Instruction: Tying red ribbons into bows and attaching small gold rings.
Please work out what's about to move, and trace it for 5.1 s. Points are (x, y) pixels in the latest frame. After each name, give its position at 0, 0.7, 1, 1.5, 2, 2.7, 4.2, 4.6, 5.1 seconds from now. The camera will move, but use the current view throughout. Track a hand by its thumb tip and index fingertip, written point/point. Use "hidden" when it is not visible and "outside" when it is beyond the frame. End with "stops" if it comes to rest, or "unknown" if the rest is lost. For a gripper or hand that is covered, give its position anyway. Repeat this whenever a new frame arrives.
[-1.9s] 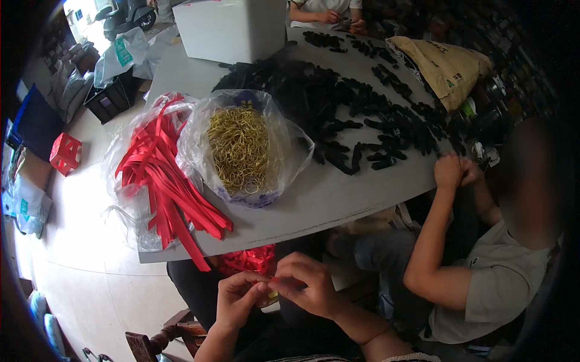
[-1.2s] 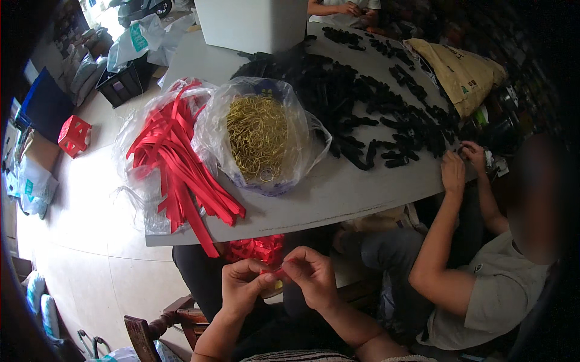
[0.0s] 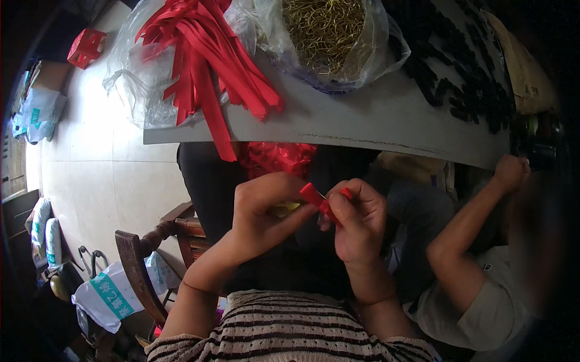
red ribbon: (324, 205) (320, 224) (313, 259) (278, 237) hidden hidden hidden hidden hidden
red ribbon: hidden hidden hidden hidden hidden (334, 179) (337, 182) (313, 185) (305, 219)
left hand: (315, 207)/(311, 200) (309, 225)/(299, 230) (307, 257)/(288, 260) (283, 231)/(285, 229) (278, 187)/(279, 168) (287, 198)/(286, 195) (306, 213)/(318, 194) (305, 211)/(303, 175) (303, 221)/(302, 208)
right hand: (331, 201)/(330, 204) (331, 222)/(339, 221) (322, 258)/(328, 251) (291, 245)/(295, 239) (297, 173)/(298, 168) (346, 180)/(347, 176) (353, 167)/(364, 168) (312, 205)/(313, 190) (317, 219)/(315, 210)

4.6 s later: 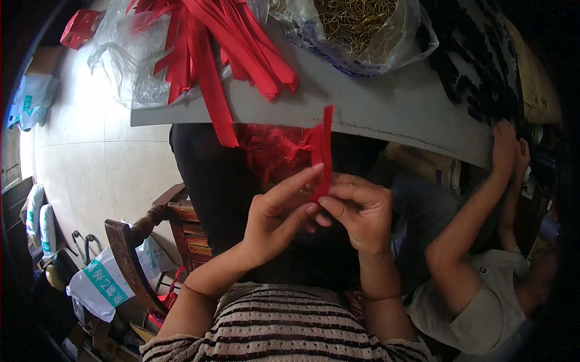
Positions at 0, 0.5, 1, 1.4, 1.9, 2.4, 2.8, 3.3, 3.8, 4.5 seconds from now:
red ribbon: (324, 176) (315, 215) (313, 225) (309, 240) (306, 207) (304, 199) (313, 232) (317, 218) (308, 181) (317, 198)
small gold ring: hidden hidden hidden hidden hidden (378, 35) (348, 146) (340, 170) (333, 198) (323, 185)
left hand: (314, 205)/(314, 164) (312, 216)/(312, 202) (314, 233)/(315, 226) (311, 219)/(320, 210) (301, 208)/(303, 196) (302, 199)/(304, 191) (327, 186)/(344, 178) (320, 212)/(330, 199) (309, 175)/(306, 166) (315, 195)/(315, 183)
right hand: (323, 199)/(325, 182) (327, 215)/(327, 205) (326, 229)/(322, 216) (326, 219)/(333, 212) (332, 201)/(331, 191) (387, 46)/(386, 40) (372, 158)/(366, 156) (351, 181)/(354, 169) (348, 198)/(353, 192) (333, 209)/(337, 195)

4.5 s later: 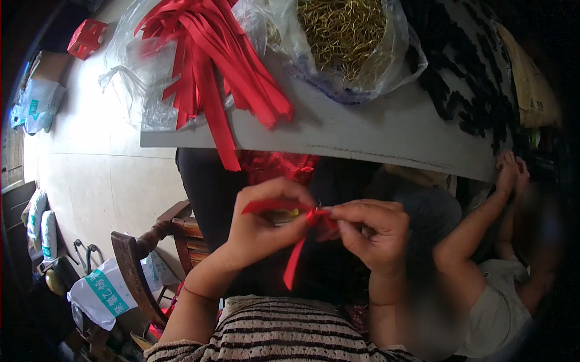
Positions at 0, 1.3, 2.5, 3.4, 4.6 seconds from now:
red ribbon: (313, 218) (318, 293) (312, 266) (319, 253) (312, 270)
small gold ring: (319, 206) (323, 279) hidden (318, 247) hidden
left hand: (312, 215)/(311, 204) (307, 297)/(314, 287) (306, 262)/(303, 264) (306, 260)/(304, 254) (296, 269)/(285, 270)
right hand: (328, 228)/(331, 215) (331, 297)/(324, 271) (327, 257)/(324, 257) (335, 248)/(331, 249) (324, 266)/(329, 265)

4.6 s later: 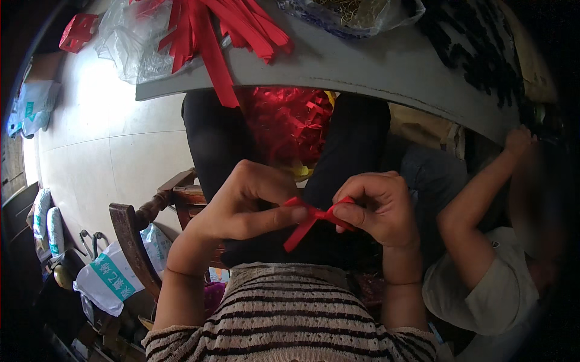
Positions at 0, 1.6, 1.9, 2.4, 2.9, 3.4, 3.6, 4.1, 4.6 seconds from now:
red ribbon: (320, 214) (292, 193) (292, 213) (298, 256) (268, 154) (293, 169) (303, 175) (328, 190) (354, 219)
left hand: (302, 213)/(290, 216) (286, 192)/(273, 198) (287, 193)/(272, 193) (303, 239)/(275, 233) (277, 146)/(265, 148) (256, 112)/(242, 112) (261, 119)/(248, 118) (329, 172)/(325, 172) (346, 207)/(339, 220)
right hand: (334, 209)/(340, 209) (313, 207)/(321, 198) (310, 216)/(316, 214) (316, 262)/(318, 255) (396, 284)/(392, 280) (348, 297)/(351, 294) (353, 298)/(355, 295) (394, 249)/(393, 241) (361, 222)/(367, 220)

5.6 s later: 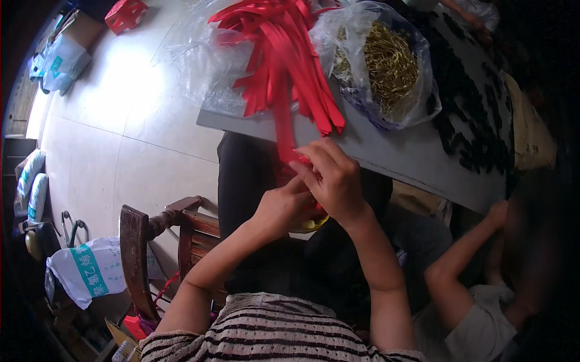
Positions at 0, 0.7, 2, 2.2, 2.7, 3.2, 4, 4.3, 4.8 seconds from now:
red ribbon: hidden (300, 121) (377, 209) (371, 199) (369, 213) (345, 228) (341, 248) (338, 237) (336, 228)
left hand: (313, 211)/(312, 198) (306, 145)/(314, 153) (344, 226)/(361, 218) (342, 229)/(355, 203) (338, 222)/(346, 189) (337, 232)/(342, 224) (337, 231)/(344, 223) (341, 240)/(348, 226) (328, 228)/(333, 222)
right hand: (300, 162)/(303, 152) (311, 213)/(313, 207) (408, 184)/(418, 185) (390, 203)/(400, 198) (351, 226)/(353, 214) (351, 234)/(352, 221) (358, 233)/(362, 226) (356, 228)/(357, 218) (386, 110)/(385, 102)

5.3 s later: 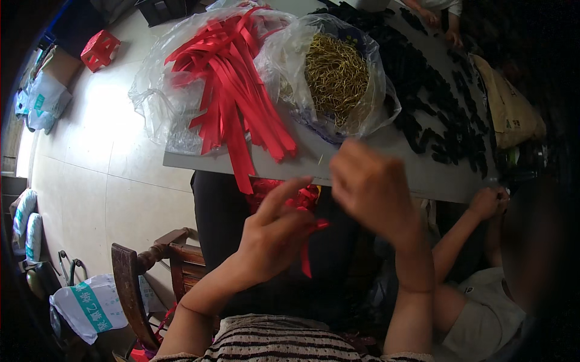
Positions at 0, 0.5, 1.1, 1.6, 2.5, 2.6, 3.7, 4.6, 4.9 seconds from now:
red ribbon: (310, 231) (286, 231) (306, 255) (306, 233) (317, 227) (323, 224) (326, 224) (317, 229) (316, 229)
small gold ring: (321, 160) (298, 238) (312, 241) (309, 226) (323, 215) (327, 218) (316, 221) stops
left hand: (304, 227)/(310, 218) (289, 232)/(293, 226) (309, 251)/(313, 240) (306, 236)/(303, 224) (303, 231)/(296, 225) (300, 231)/(294, 222) (311, 237)/(307, 228) (304, 239)/(305, 230) (306, 232)/(306, 224)
right hand: (345, 168)/(346, 163) (318, 238)/(315, 227) (313, 235)/(312, 225) (319, 244)/(318, 233) (327, 229)/(333, 224) (332, 231)/(338, 225) (318, 228)/(327, 219) (321, 226)/(324, 223) (324, 227)/(323, 228)

